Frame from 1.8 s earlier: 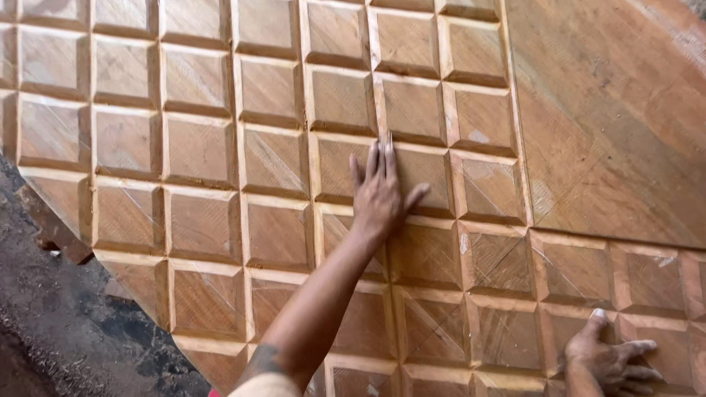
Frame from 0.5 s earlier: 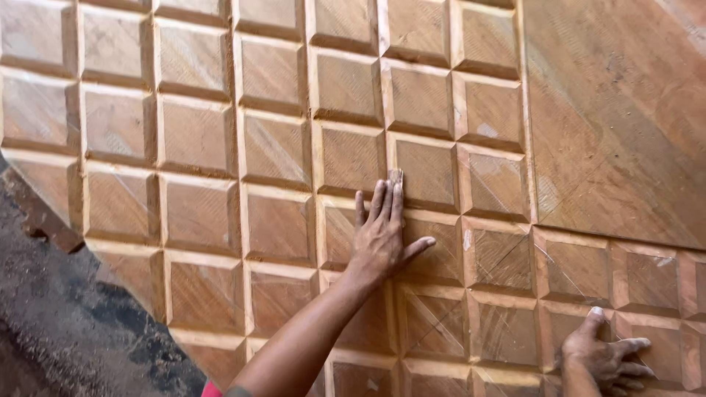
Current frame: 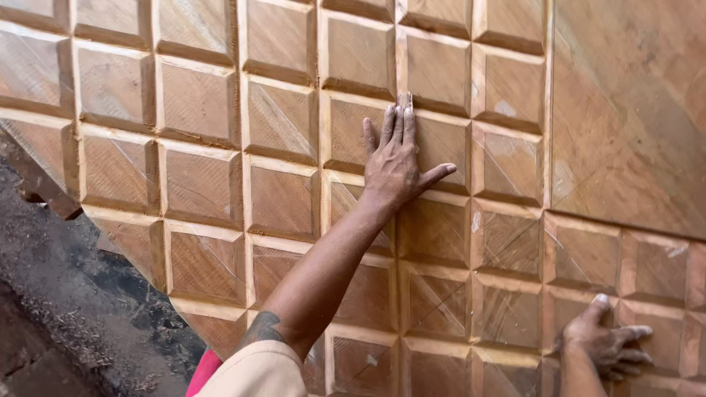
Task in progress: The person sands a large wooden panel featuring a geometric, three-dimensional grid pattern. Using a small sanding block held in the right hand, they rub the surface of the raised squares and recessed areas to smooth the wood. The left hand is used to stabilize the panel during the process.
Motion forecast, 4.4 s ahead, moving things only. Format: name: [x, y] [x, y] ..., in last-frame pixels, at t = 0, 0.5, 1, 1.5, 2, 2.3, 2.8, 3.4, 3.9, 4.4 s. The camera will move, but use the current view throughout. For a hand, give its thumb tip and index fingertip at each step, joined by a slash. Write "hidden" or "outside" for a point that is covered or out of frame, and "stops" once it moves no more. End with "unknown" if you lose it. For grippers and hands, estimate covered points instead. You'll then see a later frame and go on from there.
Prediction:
small sanding block: [405, 105] [405, 151] [405, 131] [410, 97] [405, 161] [410, 148] [404, 178] [386, 169] [392, 145] [393, 107]
left hand: [454, 186]/[406, 122] [454, 204]/[404, 139] [455, 186]/[407, 122] [458, 171]/[411, 116] [437, 197]/[403, 150] [452, 192]/[410, 139] [440, 227]/[403, 179] [413, 217]/[393, 175] [430, 196]/[395, 139] [441, 164]/[397, 106]

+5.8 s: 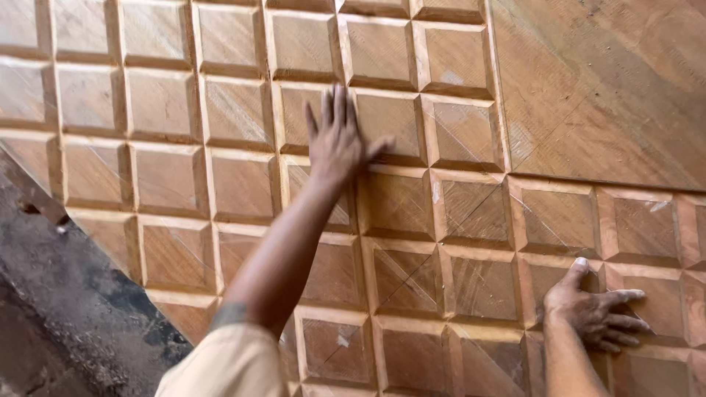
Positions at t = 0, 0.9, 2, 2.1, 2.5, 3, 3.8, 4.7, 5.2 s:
small sanding block: [339, 93] [350, 111] [350, 84] [356, 121] [350, 76] [347, 59] [349, 53] [353, 52] [356, 69]
left hand: [395, 146]/[346, 93] [398, 163]/[351, 112] [405, 152]/[355, 99] [405, 164]/[356, 109] [400, 116]/[351, 64] [395, 110]/[351, 54] [399, 103]/[351, 48] [400, 108]/[355, 59] [405, 108]/[356, 55]
right hand: [580, 255]/[649, 293] [590, 257]/[659, 295] [593, 258]/[664, 297] [593, 255]/[663, 293] [595, 263]/[665, 299] [594, 267]/[663, 303] [594, 274]/[663, 310] [603, 270]/[673, 307] [604, 269]/[676, 304]

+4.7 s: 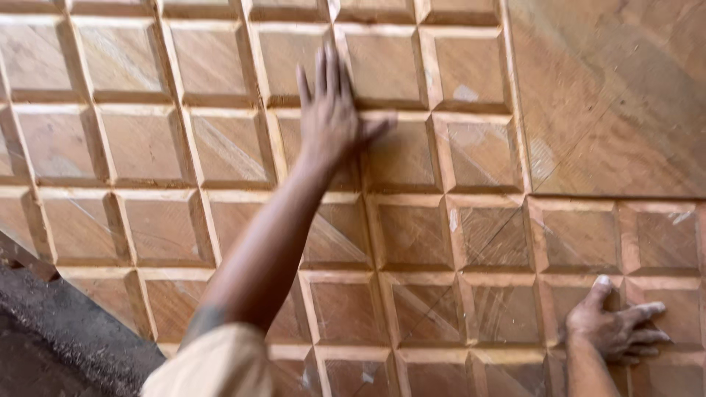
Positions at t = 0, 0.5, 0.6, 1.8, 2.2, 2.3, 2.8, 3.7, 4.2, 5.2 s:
small sanding block: [335, 51] [340, 72] [339, 68] [334, 30] [349, 54] [356, 73] [377, 104] [367, 20] [369, 67] [365, 45]
left hand: [392, 117]/[337, 59] [398, 119]/[339, 56] [394, 78]/[330, 20] [404, 99]/[342, 37] [412, 101]/[354, 49] [392, 109]/[350, 57] [192, 52]/[125, 52] [193, 26]/[131, 30] [199, 34]/[138, 39] [202, 43]/[141, 45]
right hand: [602, 275]/[667, 308] [603, 274]/[670, 306] [604, 274]/[671, 306] [617, 273]/[686, 306] [617, 265]/[686, 302] [617, 271]/[688, 305] [576, 226]/[614, 239] [296, 88]/[324, 3] [292, 131]/[324, 38] [293, 131]/[324, 31]

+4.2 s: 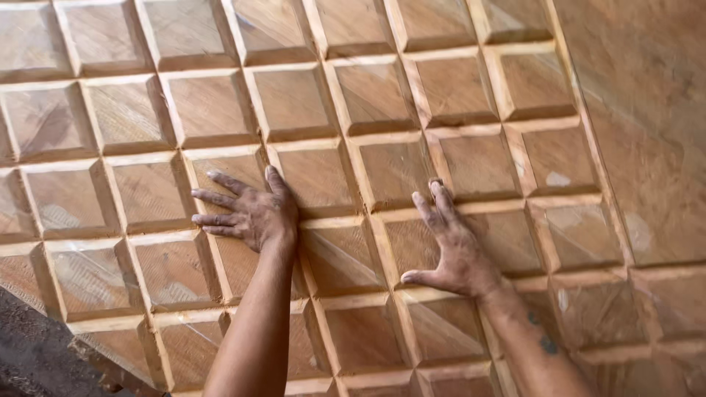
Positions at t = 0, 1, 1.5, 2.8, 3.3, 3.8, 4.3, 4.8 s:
small sanding block: [438, 190] [429, 167] [445, 198] [430, 147] [444, 187] [473, 206] [458, 156] [475, 190]
left hand: [269, 166]/[206, 174] [271, 173]/[209, 179] [274, 169]/[212, 176] [273, 175]/[215, 185] [274, 180]/[214, 188] [277, 182]/[218, 188] [274, 190]/[217, 199] [279, 191]/[221, 197]
right hand: [393, 273]/[412, 180] [383, 264]/[409, 173] [390, 281]/[417, 187] [382, 250]/[403, 159] [387, 272]/[412, 192] [469, 214]/[482, 209] [437, 170]/[461, 188] [445, 183]/[469, 207]

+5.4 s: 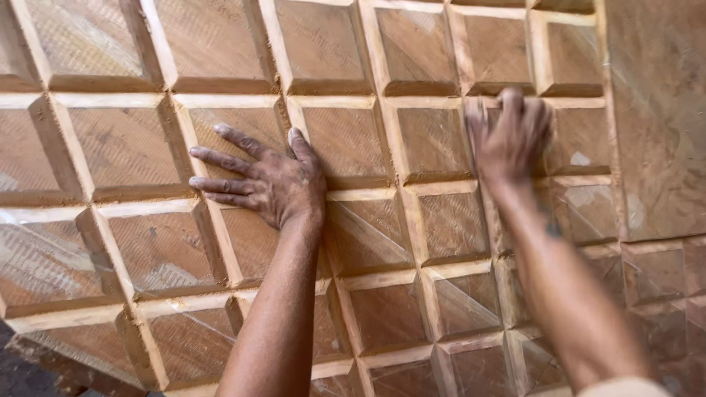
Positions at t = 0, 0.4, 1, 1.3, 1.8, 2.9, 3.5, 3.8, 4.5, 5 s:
small sanding block: [474, 112] [475, 124] [471, 112] [477, 142] [462, 89] [466, 121] [491, 240] [484, 216] [475, 172] [471, 82]
left hand: [292, 133]/[215, 132] [293, 131]/[215, 129] [297, 140]/[223, 139] [296, 141]/[221, 138] [291, 138]/[216, 138] [291, 140]/[217, 141] [282, 134]/[204, 134] [287, 131]/[210, 129] [284, 125]/[206, 124] [319, 113]/[252, 83]
right hand: [472, 123]/[505, 112] [478, 122]/[509, 88] [469, 109]/[498, 73] [470, 130]/[504, 88] [461, 92]/[493, 51] [462, 110]/[478, 76] [489, 229]/[504, 192] [483, 212]/[494, 178] [476, 162]/[507, 129] [472, 88]/[491, 60]

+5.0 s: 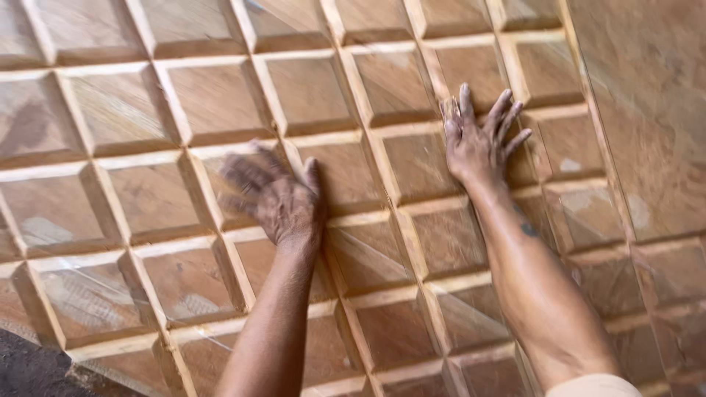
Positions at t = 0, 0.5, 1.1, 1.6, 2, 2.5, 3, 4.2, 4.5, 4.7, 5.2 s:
small sanding block: [450, 111] [446, 72] [434, 38] [443, 78] [457, 102] [446, 65] [459, 95] outside [457, 37] [465, 60] [458, 47]
left hand: [309, 162]/[250, 146] [247, 75]/[164, 49] [238, 57]/[152, 35] [240, 60]/[153, 38] [251, 74]/[170, 53] [261, 79]/[184, 59] [255, 74]/[174, 54] [242, 25]/outside [264, 43]/[184, 12] [271, 48]/[191, 20] [272, 49]/[194, 19]
right hand: [450, 118]/[467, 88] [447, 69]/[462, 41] [439, 44]/[452, 12] [441, 72]/[442, 39] [438, 119]/[448, 66] [433, 108]/[450, 52] [442, 123]/[459, 72] [436, 15]/[433, 8] [449, 44]/[447, 41] [447, 80]/[465, 61] [424, 66]/[462, 44]

